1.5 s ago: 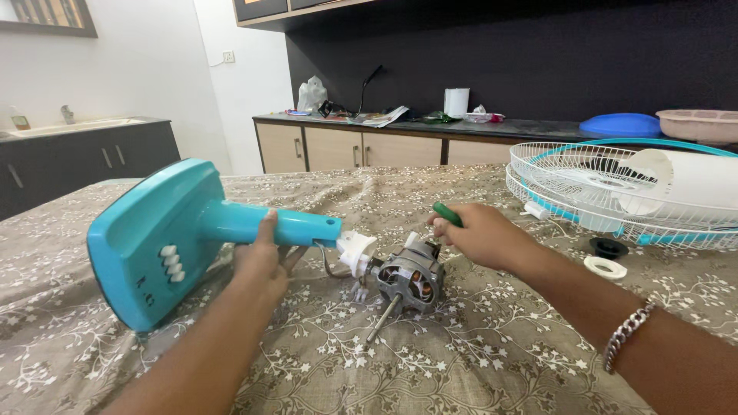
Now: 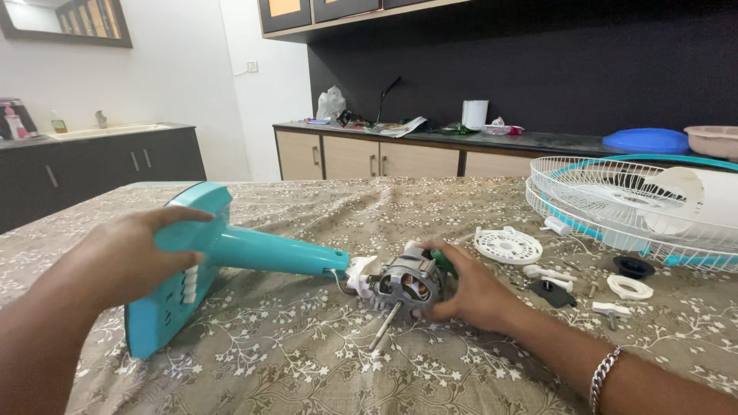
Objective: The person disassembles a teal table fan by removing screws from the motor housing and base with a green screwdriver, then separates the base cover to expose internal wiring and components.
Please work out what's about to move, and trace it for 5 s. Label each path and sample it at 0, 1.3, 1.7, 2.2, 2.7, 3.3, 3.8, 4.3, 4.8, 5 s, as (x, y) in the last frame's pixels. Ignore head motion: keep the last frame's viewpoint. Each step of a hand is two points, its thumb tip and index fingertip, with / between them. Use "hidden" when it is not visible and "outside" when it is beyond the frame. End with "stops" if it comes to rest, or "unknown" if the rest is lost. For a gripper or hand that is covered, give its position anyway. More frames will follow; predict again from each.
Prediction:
teal fan base with black bottom cover: (184, 267) (229, 305) (219, 303) (224, 304) (284, 275) (293, 327) (283, 317) (299, 309) (375, 256) (371, 255)
grey metal fan motor: (413, 284) (395, 250) (394, 248) (404, 252) (404, 252) (404, 252) (397, 248) (382, 198) (313, 197) (307, 203)
green screwdriver: (443, 263) (428, 235) (426, 237) (442, 242) (391, 313) (436, 338) (437, 342) (458, 323) (483, 254) (470, 250)
small silver screw: hidden hidden hidden hidden (215, 173) (180, 278) (151, 315) (175, 303) (297, 218) (295, 218)
small silver screw: hidden hidden hidden hidden (186, 297) hidden hidden hidden (321, 310) (318, 311)
left hand: (202, 271)/(201, 226) (234, 198)/(206, 193) (191, 214)/(222, 224) (158, 199)/(216, 221) (199, 168)/(235, 202) (358, 232)/(379, 197) (386, 277)/(411, 234) (394, 217)/(378, 180) (332, 189)/(322, 201) (331, 199)/(322, 213)
right hand: (420, 320)/(418, 245) (402, 270)/(410, 225) (409, 275)/(409, 216) (414, 253)/(417, 267) (335, 333)/(340, 291) (391, 364)/(396, 313) (396, 377)/(376, 320) (420, 351)/(406, 297) (446, 272)/(440, 244) (438, 264)/(433, 238)

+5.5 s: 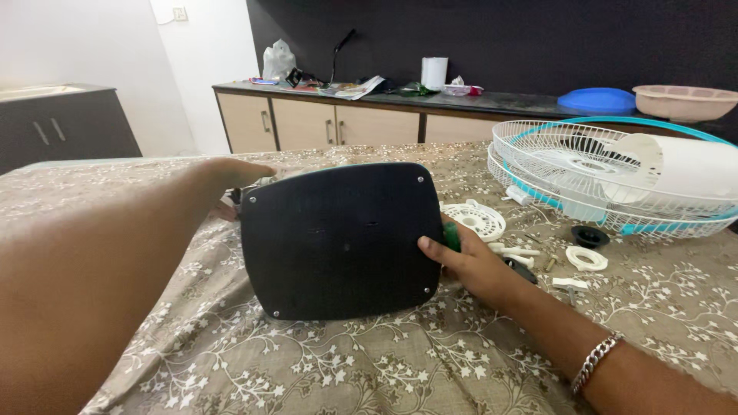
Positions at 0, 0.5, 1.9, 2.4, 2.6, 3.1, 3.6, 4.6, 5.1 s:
teal fan base with black bottom cover: (343, 242) (349, 243) (390, 257) (389, 251) (395, 250) (402, 243) (408, 245) (409, 248) (434, 249)
grey metal fan motor: (240, 196) (216, 217) stops
green screwdriver: (451, 236) (465, 228) (342, 230) (341, 221) (336, 222) (296, 248) (257, 259) hidden hidden
small silver screw: (253, 199) hidden (275, 216) (275, 216) (275, 216) hidden hidden hidden hidden
small silver screw: (276, 314) (266, 339) outside stops
left hand: (274, 179)/(260, 187) (259, 201)/(276, 177) (292, 230)/(278, 198) (286, 225)/(275, 199) (283, 225)/(273, 202) (279, 224)/(278, 215) (279, 229)/(277, 209) (282, 221)/(288, 202) (287, 222)/(287, 199)
right hand: (421, 239)/(413, 228) (438, 227)/(421, 219) (313, 240)/(318, 224) (301, 225)/(315, 212) (299, 224)/(313, 213) (275, 247)/(264, 232) (250, 264)/(221, 213) (247, 271)/(206, 258) (269, 257)/(237, 236)

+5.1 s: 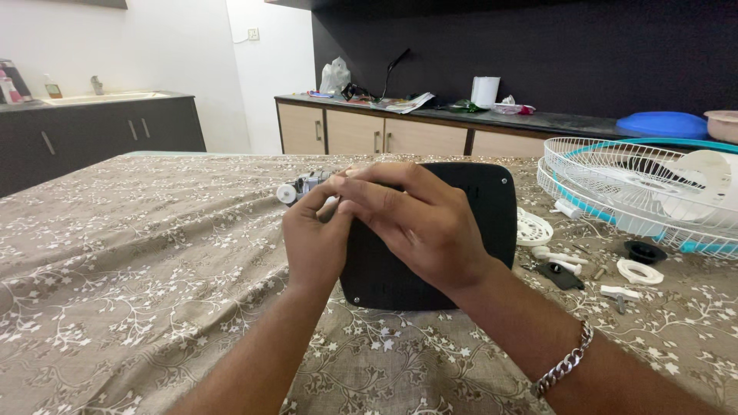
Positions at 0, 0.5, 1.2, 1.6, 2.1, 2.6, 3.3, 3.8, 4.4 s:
left hand: (352, 196)/(353, 178) (351, 192)/(343, 173) (339, 190)/(341, 185) (342, 193)/(343, 172) (342, 201)/(337, 174) (341, 198)/(332, 184) (322, 199)/(317, 217) (347, 206)/(334, 174) (351, 197)/(341, 175)
right hand: (350, 210)/(336, 185) (355, 202)/(333, 179) (354, 198)/(339, 172) (349, 216)/(338, 194) (341, 211)/(325, 194) (344, 211)/(329, 182) (353, 208)/(341, 190) (353, 214)/(338, 195) (361, 204)/(350, 175)

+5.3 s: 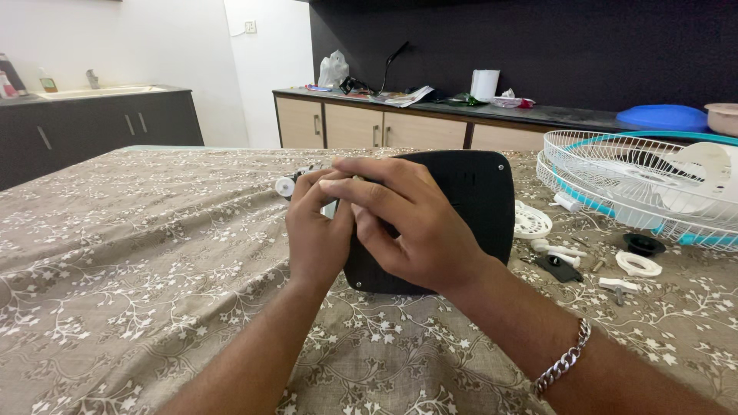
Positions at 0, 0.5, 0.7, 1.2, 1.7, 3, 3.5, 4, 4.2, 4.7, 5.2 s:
teal fan base with black bottom cover: (467, 217) (480, 218) (405, 233) (464, 207) (464, 207) (425, 213) (412, 150) (410, 145) (409, 147) (400, 149) (408, 155)
green screwdriver: (358, 171) (359, 161) (404, 170) (515, 238) (556, 291) (604, 242) (485, 164) (441, 220) (438, 230) (439, 235) (414, 245)
small silver screw: (359, 284) (359, 284) (359, 284) hidden hidden (359, 269) (394, 231) (393, 228) (396, 233) (388, 237) (392, 237)
left hand: (349, 195)/(348, 174) (355, 188)/(352, 172) (355, 182)/(349, 169) (464, 248)/(456, 236) (450, 208)/(426, 227) (365, 211)/(356, 219) (376, 195)/(349, 186) (377, 191)/(369, 182) (377, 192)/(364, 184) (370, 196)/(359, 189) (377, 199)/(357, 188)
right hand: (357, 210)/(330, 186) (355, 167)/(354, 125) (411, 135)/(396, 128) (469, 245)/(459, 239) (528, 307)/(538, 310) (594, 225)/(585, 238) (491, 153)/(472, 161) (431, 222)/(435, 212) (422, 231)/(431, 221) (419, 238)/(438, 228) (399, 254)/(408, 236)

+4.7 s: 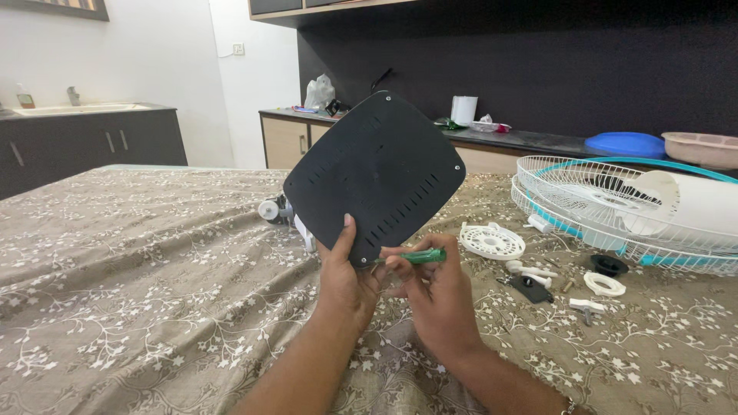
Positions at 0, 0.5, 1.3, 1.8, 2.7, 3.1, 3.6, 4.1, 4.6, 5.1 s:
teal fan base with black bottom cover: (375, 176) (382, 182) (384, 183) (379, 176) (379, 179) (380, 177) (382, 180) (383, 179) (385, 184) (387, 185)
green screwdriver: (415, 256) (391, 266) (382, 265) hidden hidden (372, 269) (376, 266) (379, 262) (389, 262) (391, 275)
right hand: (396, 260)/(414, 249) (377, 276)/(385, 257) (388, 279)/(384, 251) (377, 288)/(361, 254) (375, 295)/(367, 267) (380, 288)/(380, 261) (379, 280)/(372, 261) (381, 274)/(373, 239) (386, 274)/(382, 247) (389, 287)/(382, 271)

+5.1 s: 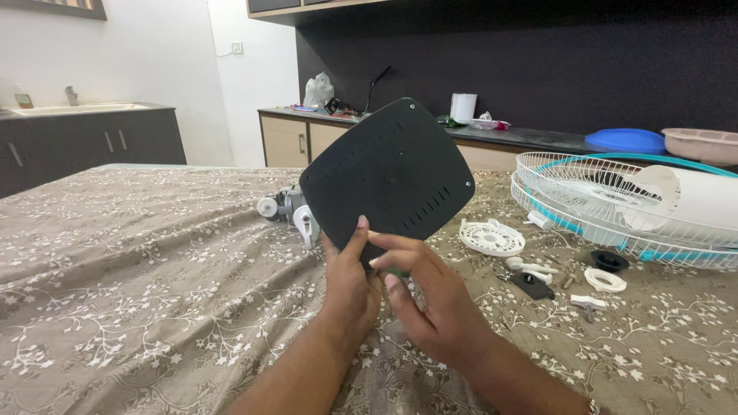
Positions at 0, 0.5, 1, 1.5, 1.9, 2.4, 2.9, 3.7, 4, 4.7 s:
teal fan base with black bottom cover: (387, 181) (388, 180) (389, 184) (403, 190) (412, 200) (400, 215) (393, 213) (354, 197) (344, 190) (335, 195)
green screwdriver: (392, 272) (409, 260) (422, 251) (400, 269) (396, 274) (479, 252) (532, 295) (448, 236) (432, 233) (503, 203)
left hand: (360, 222)/(340, 211) (361, 222)/(342, 211) (362, 223)/(343, 213) (356, 215)/(356, 213) (365, 216)/(361, 210) (343, 215)/(337, 217) (331, 209)/(326, 216) (285, 214)/(289, 230) (367, 219)/(367, 224) (385, 215)/(376, 225)
right hand: (390, 285)/(383, 268) (369, 294)/(367, 261) (401, 253)/(406, 264) (378, 265)/(400, 285) (380, 277)/(393, 272) (459, 267)/(462, 264) (521, 333)/(520, 323) (418, 219)/(419, 229) (408, 221)/(399, 231) (496, 202)/(487, 200)

